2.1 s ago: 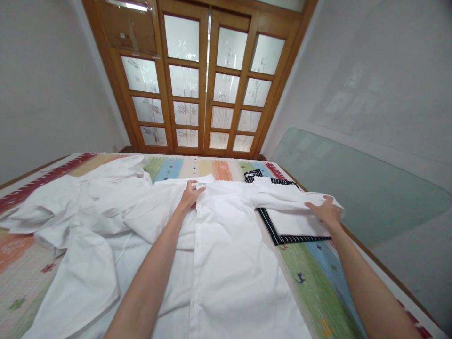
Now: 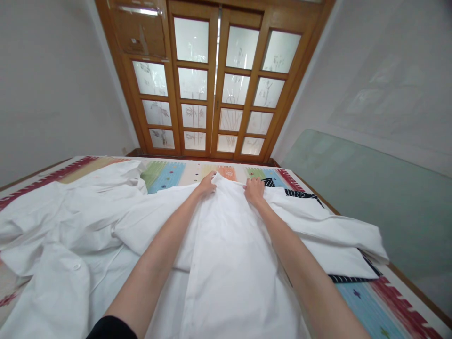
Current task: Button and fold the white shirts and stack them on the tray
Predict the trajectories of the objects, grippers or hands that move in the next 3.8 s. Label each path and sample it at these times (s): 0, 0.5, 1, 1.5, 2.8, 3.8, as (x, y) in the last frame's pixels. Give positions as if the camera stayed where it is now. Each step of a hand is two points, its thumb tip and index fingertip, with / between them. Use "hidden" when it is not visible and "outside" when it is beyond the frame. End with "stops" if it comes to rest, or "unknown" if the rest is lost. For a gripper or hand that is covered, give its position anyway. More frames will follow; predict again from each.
white long-sleeved button-up shirt: (198, 245) (198, 246) (197, 244) (197, 240) (196, 263) (198, 269)
left hand: (214, 187)/(218, 176) (203, 183)/(196, 181) (171, 186)/(170, 185) (174, 179)/(173, 177) (110, 240)/(123, 213) (165, 234)/(165, 233)
right hand: (245, 186)/(246, 185) (233, 197)/(232, 192) (208, 221)/(211, 208) (206, 223)/(210, 208) (208, 221)/(210, 208) (192, 198)/(195, 206)

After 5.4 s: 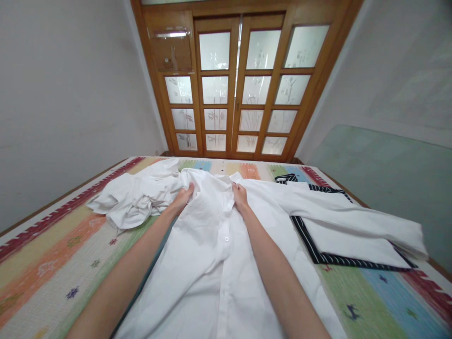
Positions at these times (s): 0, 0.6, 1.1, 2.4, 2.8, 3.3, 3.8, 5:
left hand: (197, 182)/(199, 193) (171, 164)/(159, 164) (148, 180)/(141, 181) (139, 139)/(106, 132) (167, 170)/(164, 165) (207, 183)/(208, 182) (210, 183)/(207, 184) (179, 284)/(176, 269)
right hand: (234, 183)/(234, 191) (231, 188)/(231, 193) (227, 190)/(227, 191) (221, 196)/(224, 189) (221, 196)/(225, 186) (221, 196)/(226, 188) (221, 196)/(225, 188) (231, 198)/(228, 198)

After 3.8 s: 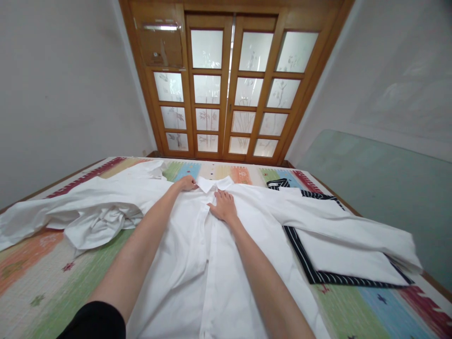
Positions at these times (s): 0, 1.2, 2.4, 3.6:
white long-sleeved button-up shirt: (211, 243) (212, 257) (205, 279) (208, 279)
left hand: (197, 188)/(194, 190) (143, 333)/(142, 309) outside outside
right hand: (208, 203)/(213, 195) (219, 207)/(217, 206) (198, 299)/(205, 290) outside

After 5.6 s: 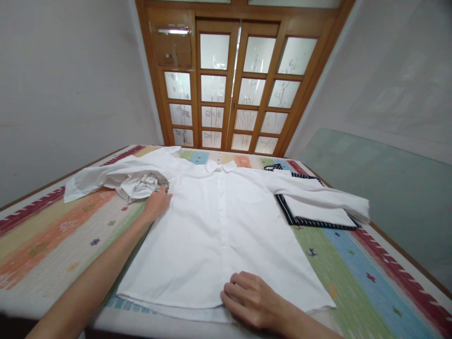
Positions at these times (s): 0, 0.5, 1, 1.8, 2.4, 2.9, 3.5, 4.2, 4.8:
left hand: (170, 195)/(166, 192) (196, 195)/(192, 196) (223, 198)/(216, 200) (224, 198)/(223, 201) (222, 201)/(221, 203) (223, 202)/(222, 205) (218, 201)/(222, 197) (218, 202)/(221, 199) (235, 242)/(238, 224)
right hand: (226, 305)/(224, 302) (222, 323)/(234, 330) (212, 321)/(225, 319) (213, 316)/(228, 320) (222, 182)/(220, 183) (221, 173)/(217, 169) (223, 171)/(221, 171) (225, 184)/(224, 178) (229, 183)/(228, 177)

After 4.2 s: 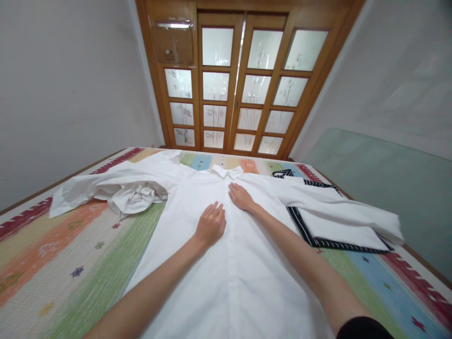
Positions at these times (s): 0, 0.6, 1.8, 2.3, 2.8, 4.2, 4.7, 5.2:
left hand: (223, 218)/(227, 214) (245, 271)/(248, 247) (224, 238)/(230, 228) (224, 238)/(229, 228) (215, 242)/(218, 228) (182, 247)/(175, 244) (188, 255)/(182, 253) (189, 255)/(183, 253)
right hand: (230, 193)/(228, 186) (234, 192)/(234, 185) outside outside outside (222, 252)/(218, 246) (230, 209)/(229, 199) (236, 196)/(236, 191)

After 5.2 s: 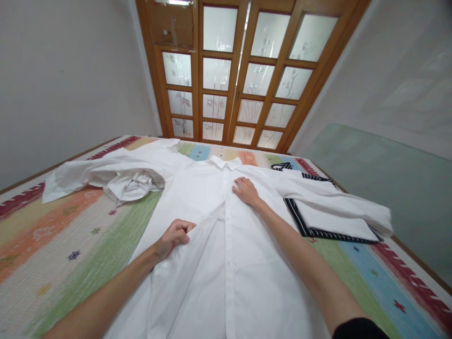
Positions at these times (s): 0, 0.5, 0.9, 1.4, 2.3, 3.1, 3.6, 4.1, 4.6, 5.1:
left hand: (187, 241)/(181, 240) (188, 243)/(181, 241) (189, 242)/(182, 239) (188, 241)/(182, 238) (205, 219)/(195, 227) (209, 256)/(211, 250) (176, 245)/(176, 224) (191, 203)/(187, 192) (202, 206)/(198, 192) (207, 210)/(201, 193)
right hand: (234, 187)/(235, 182) (239, 183)/(239, 181) (252, 171)/(253, 170) (255, 169)/(255, 168) (280, 301)/(266, 258) outside outside outside outside outside/(259, 330)

